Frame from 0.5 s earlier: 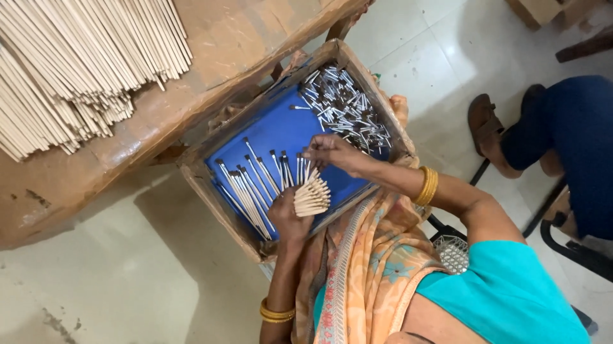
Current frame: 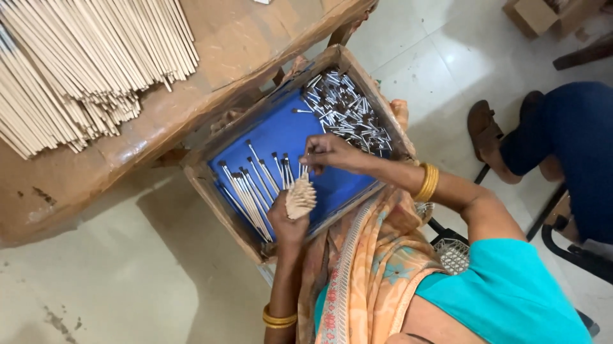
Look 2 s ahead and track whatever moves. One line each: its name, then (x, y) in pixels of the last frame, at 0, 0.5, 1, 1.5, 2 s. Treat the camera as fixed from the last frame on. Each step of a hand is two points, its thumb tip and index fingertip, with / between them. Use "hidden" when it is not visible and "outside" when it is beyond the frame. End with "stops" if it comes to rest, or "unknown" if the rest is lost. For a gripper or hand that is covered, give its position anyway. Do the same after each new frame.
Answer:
bundle of wooden brush handles: (300, 199) (271, 196) (286, 197) (316, 188) (276, 196)
metal brush head with dark bristles: (301, 111) (297, 117) (314, 170) (311, 158) hidden
left hand: (304, 199)/(295, 189) (294, 196)/(281, 192) (307, 197)/(307, 190) (313, 199)/(308, 181) (296, 199)/(288, 198)
right hand: (303, 157)/(307, 159) (302, 126)/(301, 121) (314, 157)/(316, 157) (310, 120)/(312, 115) (314, 113)/(309, 109)

